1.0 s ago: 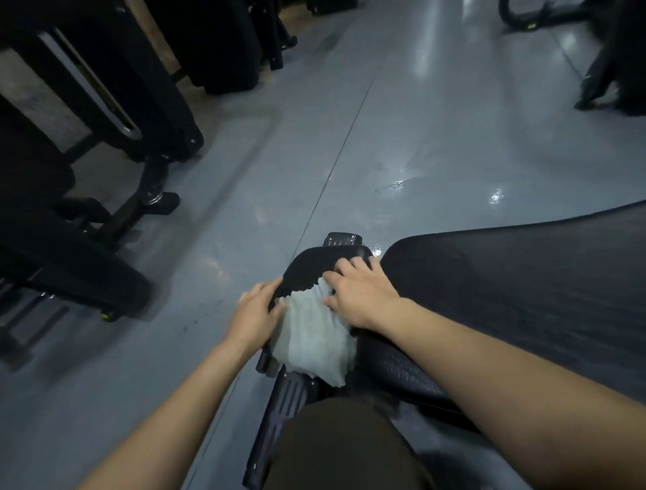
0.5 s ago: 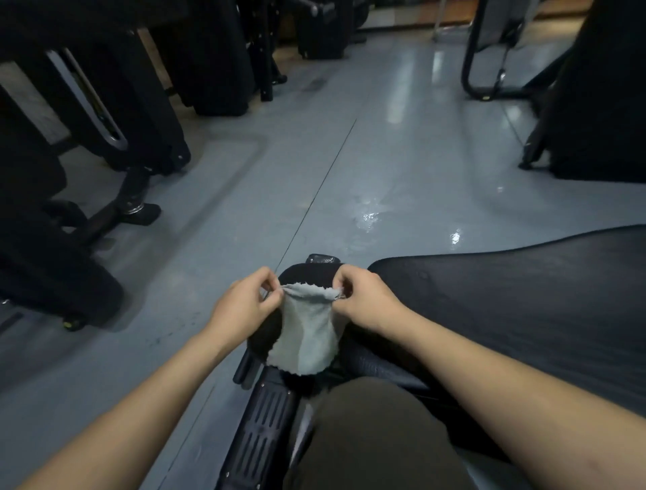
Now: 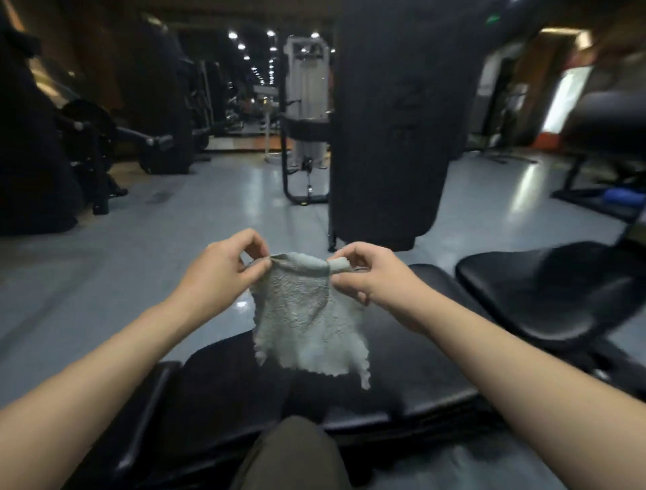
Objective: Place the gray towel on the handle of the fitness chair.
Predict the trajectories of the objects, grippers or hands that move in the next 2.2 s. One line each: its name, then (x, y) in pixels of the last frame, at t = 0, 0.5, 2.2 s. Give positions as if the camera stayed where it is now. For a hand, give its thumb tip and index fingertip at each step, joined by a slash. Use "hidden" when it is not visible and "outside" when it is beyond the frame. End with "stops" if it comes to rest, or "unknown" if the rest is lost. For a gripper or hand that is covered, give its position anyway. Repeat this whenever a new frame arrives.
light gray towel: (309, 315) (572, 240) outside
left hand: (270, 261)/(264, 261) (547, 173)/(546, 170) (529, 356)/(537, 349)
right hand: (336, 285)/(332, 270) outside unknown

